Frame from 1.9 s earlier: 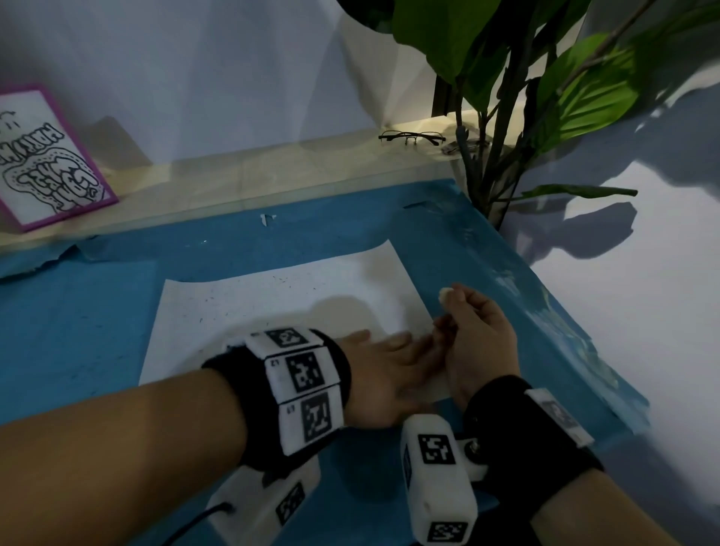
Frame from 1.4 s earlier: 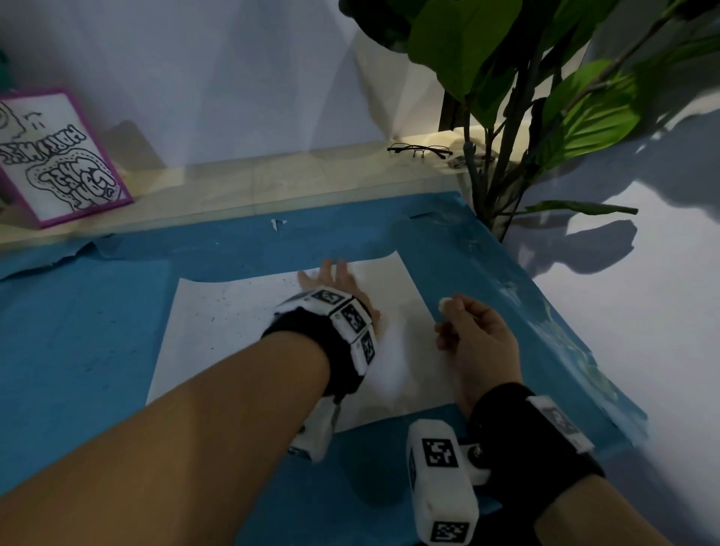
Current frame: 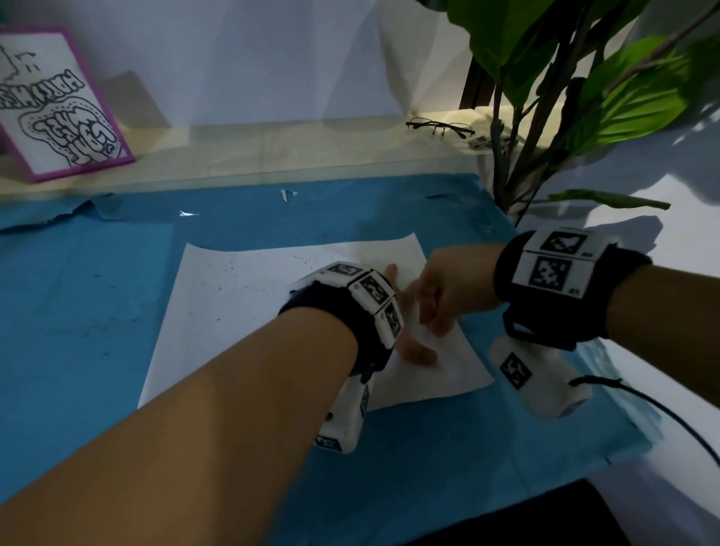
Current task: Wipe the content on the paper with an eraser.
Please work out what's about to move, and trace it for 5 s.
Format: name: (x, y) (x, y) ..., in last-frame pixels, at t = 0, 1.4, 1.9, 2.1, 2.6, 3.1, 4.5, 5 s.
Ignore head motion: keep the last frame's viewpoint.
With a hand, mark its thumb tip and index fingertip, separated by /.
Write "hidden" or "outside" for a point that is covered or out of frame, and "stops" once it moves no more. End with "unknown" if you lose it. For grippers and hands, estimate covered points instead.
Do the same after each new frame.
left hand: (434, 363)/(428, 284) (435, 367)/(417, 273) (418, 380)/(418, 273) (427, 379)/(419, 273) (408, 373)/(417, 273) (407, 372)/(418, 270) (425, 380)/(421, 272) (424, 375)/(401, 267)
right hand: (428, 328)/(424, 321) (434, 344)/(433, 339) (431, 349)/(431, 345) (436, 337)/(437, 333) (445, 348)/(442, 342) (456, 359)/(454, 352) (425, 314)/(429, 309) (472, 298)/(479, 298)

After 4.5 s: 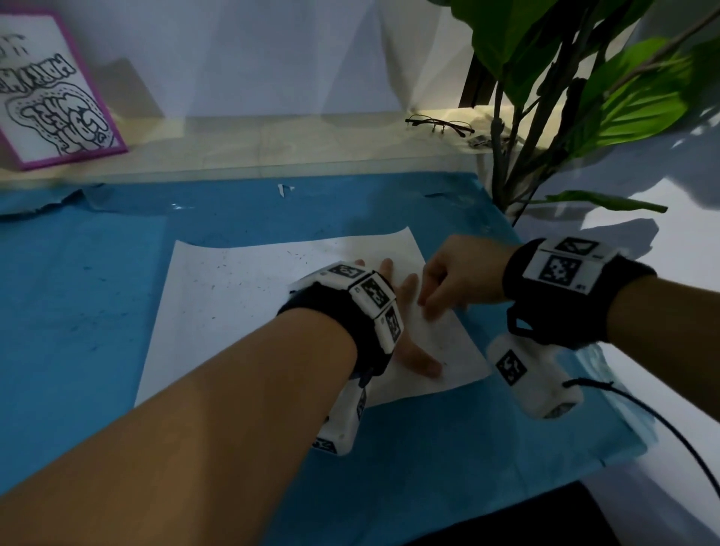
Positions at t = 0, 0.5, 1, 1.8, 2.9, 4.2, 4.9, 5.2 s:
white sheet of paper: (305, 314) (296, 319) (300, 317) (300, 317) (300, 317) (300, 317) (277, 274) (270, 306)
small white eraser: hidden (472, 303) (497, 311) (485, 311) hidden (463, 305) (458, 308) (446, 298)
left hand: (422, 379)/(419, 270) (421, 374)/(400, 264) (432, 332)/(433, 289) (411, 316)/(401, 281) (396, 370)/(398, 275) (378, 293)/(353, 255) (348, 287)/(302, 253) (363, 355)/(346, 301)
right hand: (424, 313)/(428, 307) (472, 297)/(479, 297) (505, 304)/(511, 307) (489, 305)/(497, 308) (419, 352)/(424, 349) (465, 297)/(473, 303) (460, 299)/(466, 301) (445, 291)/(447, 289)

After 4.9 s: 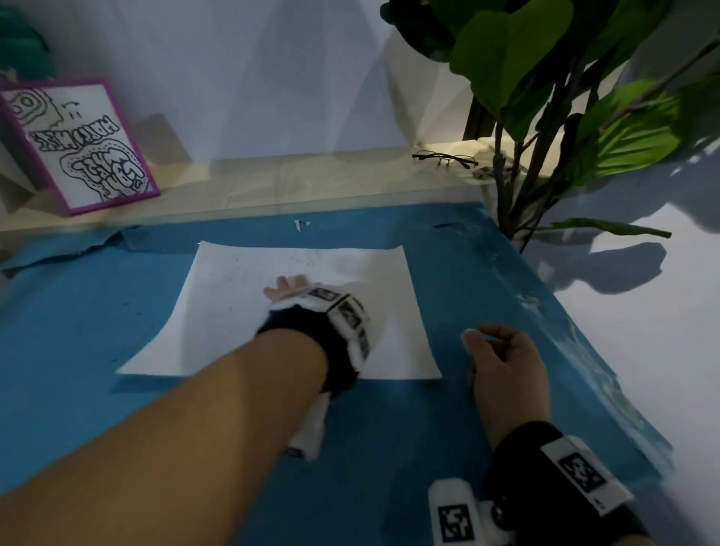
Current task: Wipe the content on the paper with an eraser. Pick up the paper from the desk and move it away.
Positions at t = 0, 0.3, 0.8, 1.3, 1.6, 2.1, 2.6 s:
white sheet of paper: (295, 306) (290, 337) (294, 358) (284, 359) (274, 345) (238, 210) (239, 203)
small white eraser: (467, 335) (456, 327) (436, 298) hidden hidden hidden hidden
dark eraser shavings: (264, 267) (264, 267) (264, 267) (264, 267) (223, 289) hidden hidden
left hand: (361, 317)/(318, 285) (377, 383)/(360, 330) (190, 289)/(196, 303) (173, 351)/(142, 361) (160, 322)/(163, 323) (72, 241)/(68, 227) (105, 242)/(108, 236)
right hand: (469, 327)/(475, 329) (454, 320)/(456, 318) (432, 288)/(457, 310) (387, 312)/(414, 324) (382, 297)/(406, 294) (364, 218)/(365, 208) (351, 240)/(353, 226)

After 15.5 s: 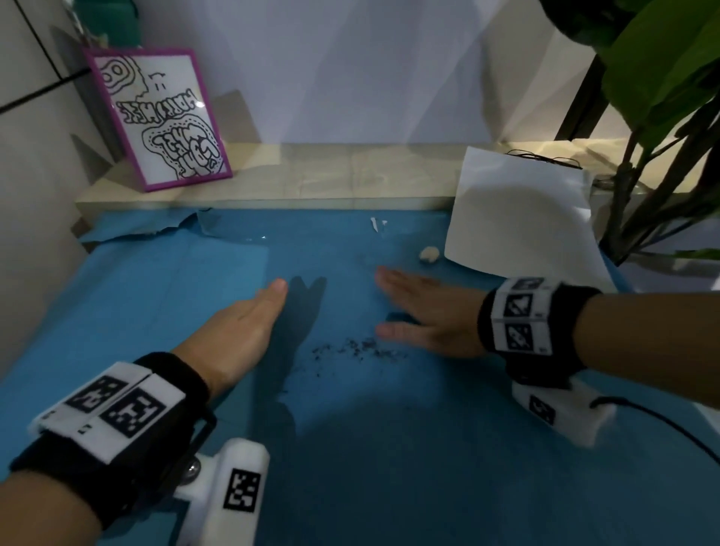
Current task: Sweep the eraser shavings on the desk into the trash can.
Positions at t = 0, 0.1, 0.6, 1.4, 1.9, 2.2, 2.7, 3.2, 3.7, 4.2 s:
left hand: (285, 286)/(283, 282) (267, 295)/(262, 285) (384, 328)/(379, 320) (425, 359)/(385, 334) (450, 378)/(409, 358) (188, 430)/(109, 431) (382, 309)/(348, 291) (435, 292)/(401, 273) (482, 297)/(430, 276) (569, 348)/(535, 334)
right hand: (376, 335)/(380, 277) (370, 339)/(376, 280) (449, 353)/(472, 311) (473, 354)/(480, 330) (502, 384)/(464, 349) (470, 356)/(481, 357) (630, 453)/(607, 371) (669, 473)/(620, 373) (670, 472)/(635, 373) (668, 474)/(628, 370)

